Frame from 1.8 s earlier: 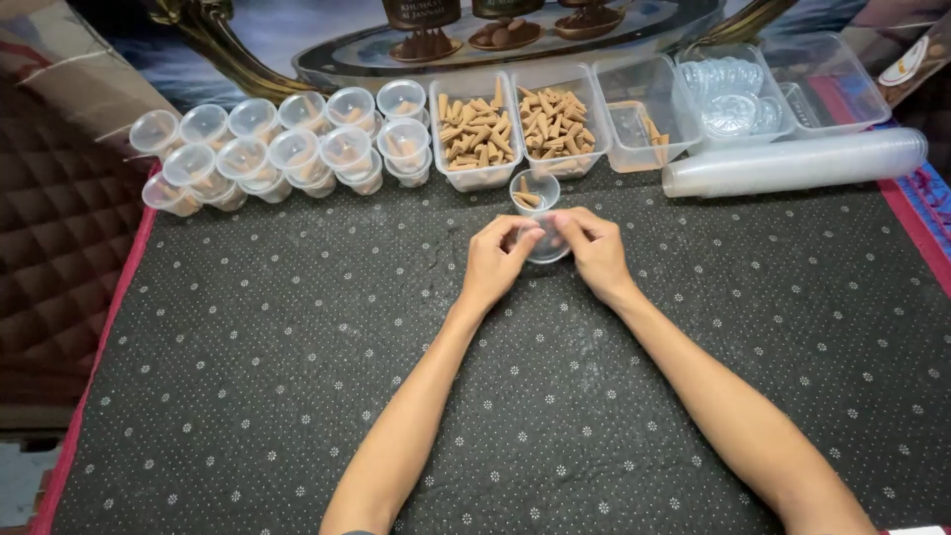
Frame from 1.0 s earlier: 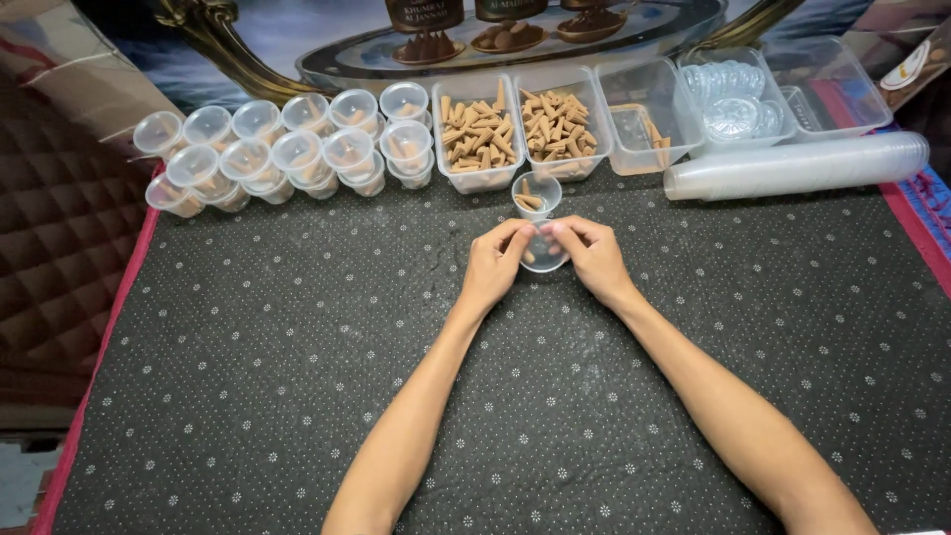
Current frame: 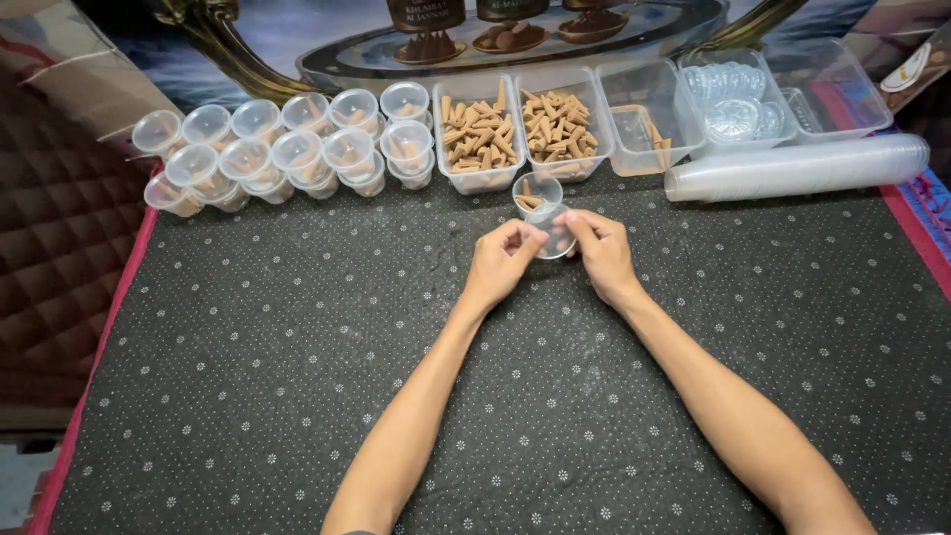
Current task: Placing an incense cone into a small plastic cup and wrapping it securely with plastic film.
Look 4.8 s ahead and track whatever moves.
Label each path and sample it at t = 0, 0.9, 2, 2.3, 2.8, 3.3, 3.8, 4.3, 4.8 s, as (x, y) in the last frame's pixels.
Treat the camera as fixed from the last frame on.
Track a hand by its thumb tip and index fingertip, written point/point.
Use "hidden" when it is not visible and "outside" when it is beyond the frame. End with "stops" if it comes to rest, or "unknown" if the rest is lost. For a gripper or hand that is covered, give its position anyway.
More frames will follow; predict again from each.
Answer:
left hand: (544, 236)/(544, 235) (545, 240)/(544, 237) (521, 217)/(526, 225) (526, 218)/(536, 222) (518, 216)/(523, 220) (530, 220)/(539, 220) (515, 216)/(529, 221) (522, 221)/(527, 223) (528, 217)/(542, 215)
right hand: (570, 216)/(553, 219) (571, 217)/(554, 222) (553, 230)/(536, 232) (559, 227)/(543, 227) (549, 234)/(536, 231) (569, 220)/(548, 218) (557, 229)/(537, 226) stops

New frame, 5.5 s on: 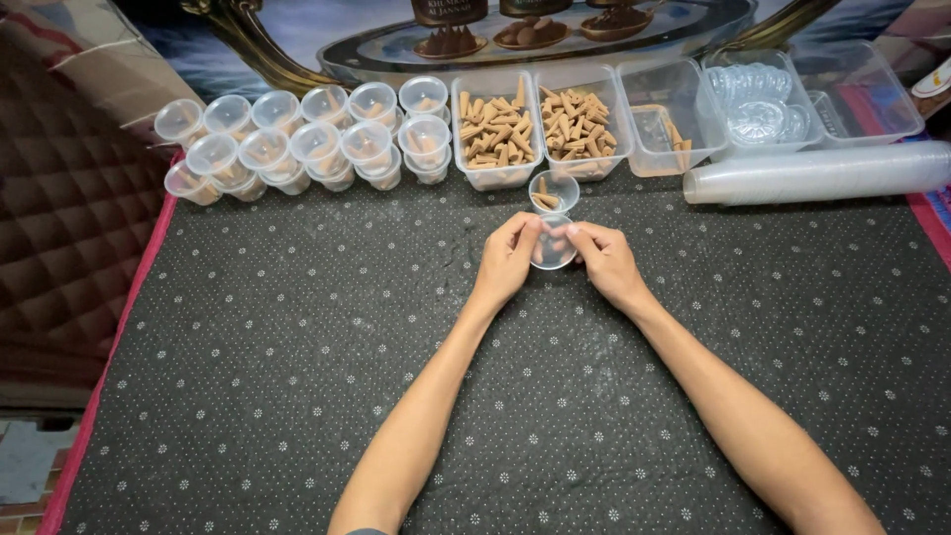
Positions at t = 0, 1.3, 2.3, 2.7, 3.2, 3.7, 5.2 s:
round clear plastic lid: (551, 242) (553, 232) (553, 243) (547, 223) (565, 225) (552, 237) (558, 241)
left hand: (537, 217)/(551, 229) (534, 216)/(546, 225) (537, 218)/(549, 234) (525, 215)/(536, 227) (558, 239)/(558, 233) (533, 216)/(544, 230) (540, 221)/(553, 227)
right hand: (570, 226)/(550, 228) (574, 225)/(552, 223) (570, 226)/(553, 229) (566, 231)/(547, 234) (588, 215)/(567, 216) (571, 227)/(553, 227) (575, 223)/(553, 224)

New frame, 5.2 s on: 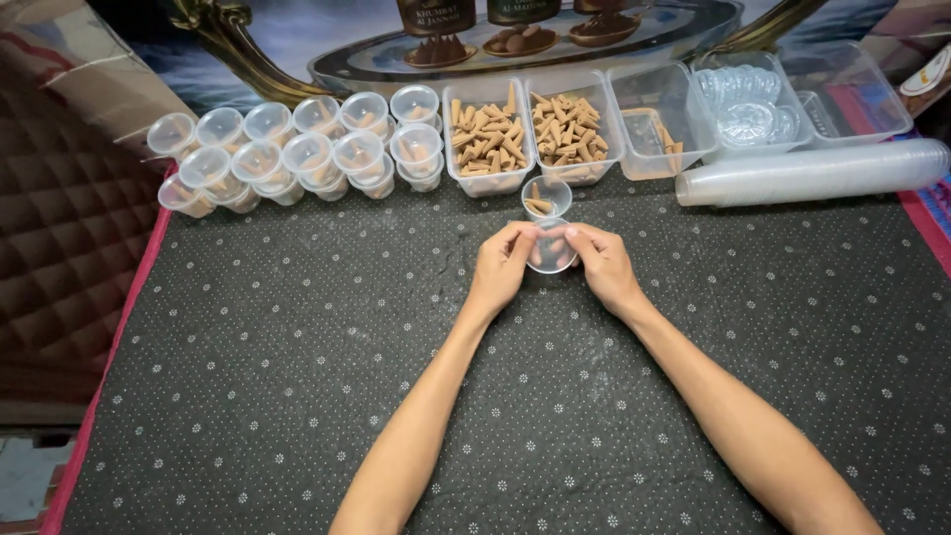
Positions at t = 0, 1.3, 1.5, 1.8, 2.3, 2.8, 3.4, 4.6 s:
round clear plastic lid: (551, 247) (557, 245) (583, 212) (591, 194) (549, 213) (553, 210) (550, 219) (551, 228)
small plastic cup with incense cones: (545, 199) (545, 199) (545, 199) (547, 207) (541, 223) (550, 219) (549, 226) (548, 234)
left hand: (533, 227)/(547, 232) (545, 232)/(555, 236) (544, 232)/(534, 207) (543, 236)/(541, 229) (549, 240)/(535, 203) (543, 238)/(542, 207) (545, 234)/(528, 196) (540, 234)/(533, 198)
right hand: (568, 228)/(547, 229) (572, 226)/(552, 218) (607, 204)/(592, 191) (598, 205)/(597, 178) (553, 241)/(546, 211) (556, 230)/(557, 196) (546, 245)/(548, 205) (544, 255)/(543, 211)

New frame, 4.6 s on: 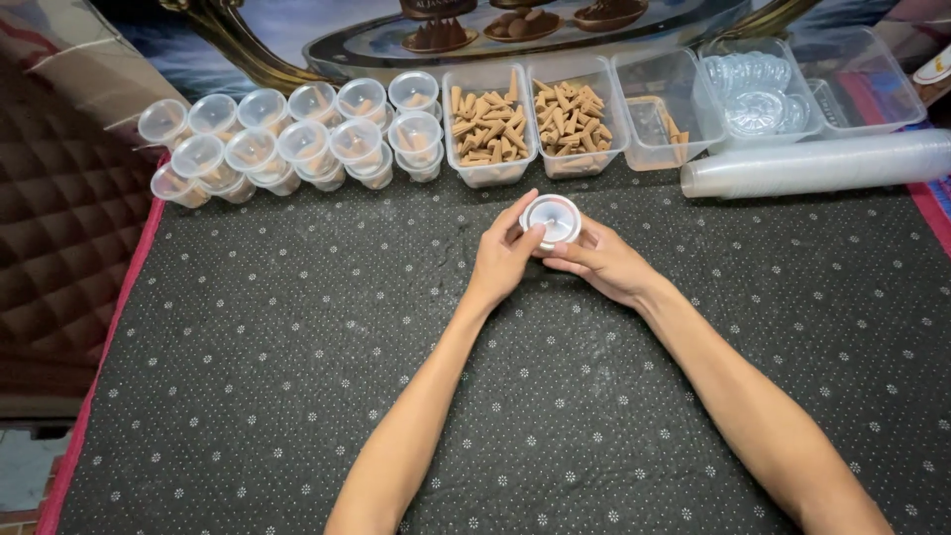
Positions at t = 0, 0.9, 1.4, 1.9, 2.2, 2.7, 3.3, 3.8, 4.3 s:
left hand: (542, 226)/(534, 189) (545, 227)/(534, 191) (515, 209)/(520, 198) (539, 222)/(532, 189) (527, 213)/(522, 185) (547, 231)/(535, 193) (516, 208)/(517, 203) (539, 227)/(534, 192) (529, 219)/(527, 193)
right hand: (545, 248)/(545, 203) (547, 246)/(548, 209) (555, 240)/(558, 211) (546, 242)/(545, 209) (564, 217)/(547, 207) (545, 248)/(547, 206) stops

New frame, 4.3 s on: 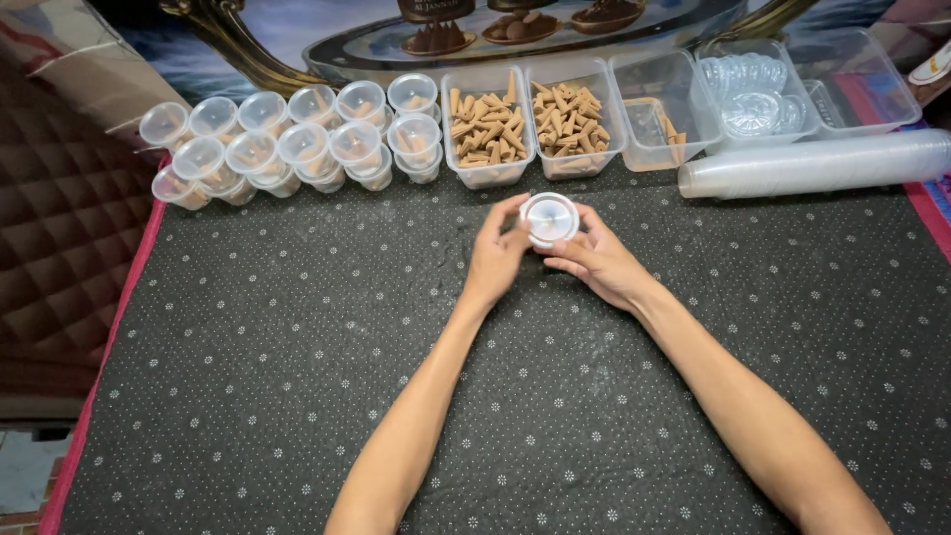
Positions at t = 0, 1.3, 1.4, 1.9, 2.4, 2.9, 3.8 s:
round clear plastic lid: (550, 217) (545, 225) (540, 224) (335, 233) (146, 189) (150, 165) (151, 167)
small plastic cup with incense cones: (548, 224) (544, 231) (541, 232) (338, 241) (153, 196) (156, 173) (157, 174)
left hand: (527, 219)/(525, 194) (540, 237)/(533, 192) (537, 234)/(529, 190) (342, 261)/(319, 212) (171, 206)/(113, 187) (179, 184)/(121, 166) (180, 185)/(110, 165)
right hand: (549, 244)/(554, 206) (548, 245)/(544, 209) (556, 226)/(544, 212) (358, 226)/(357, 223) (153, 223)/(161, 203) (156, 208)/(170, 178) (160, 212)/(173, 177)

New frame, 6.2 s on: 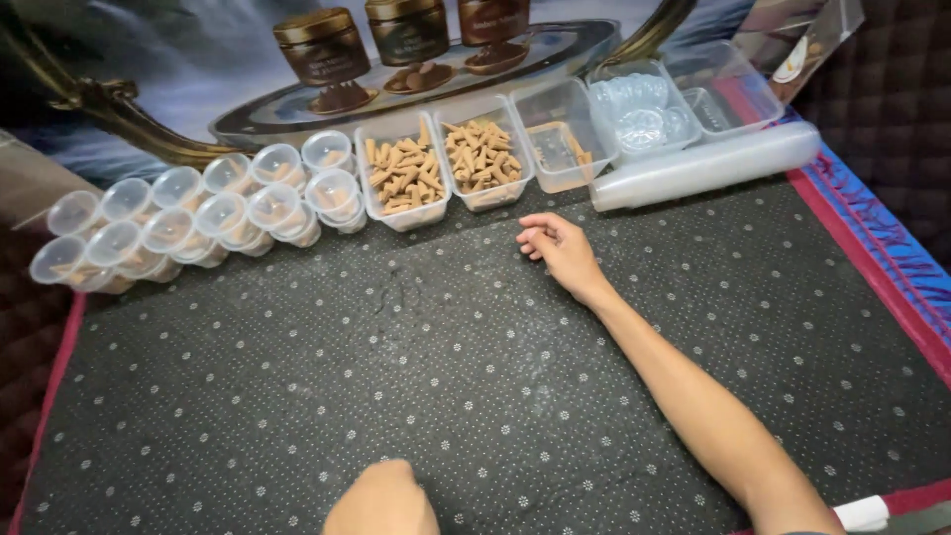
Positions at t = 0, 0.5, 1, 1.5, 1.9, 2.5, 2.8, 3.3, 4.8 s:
empty small clear plastic cup: hidden hidden hidden hidden (635, 191) (600, 203) (567, 209) stops
right hand: (531, 232)/(521, 220) (536, 229)/(525, 221) (638, 173)/(627, 164) (665, 181)/(676, 163) (652, 181)/(670, 162) (656, 179)/(666, 166) (652, 180)/(657, 172) (570, 142)/(566, 142) (528, 137)/(542, 170)

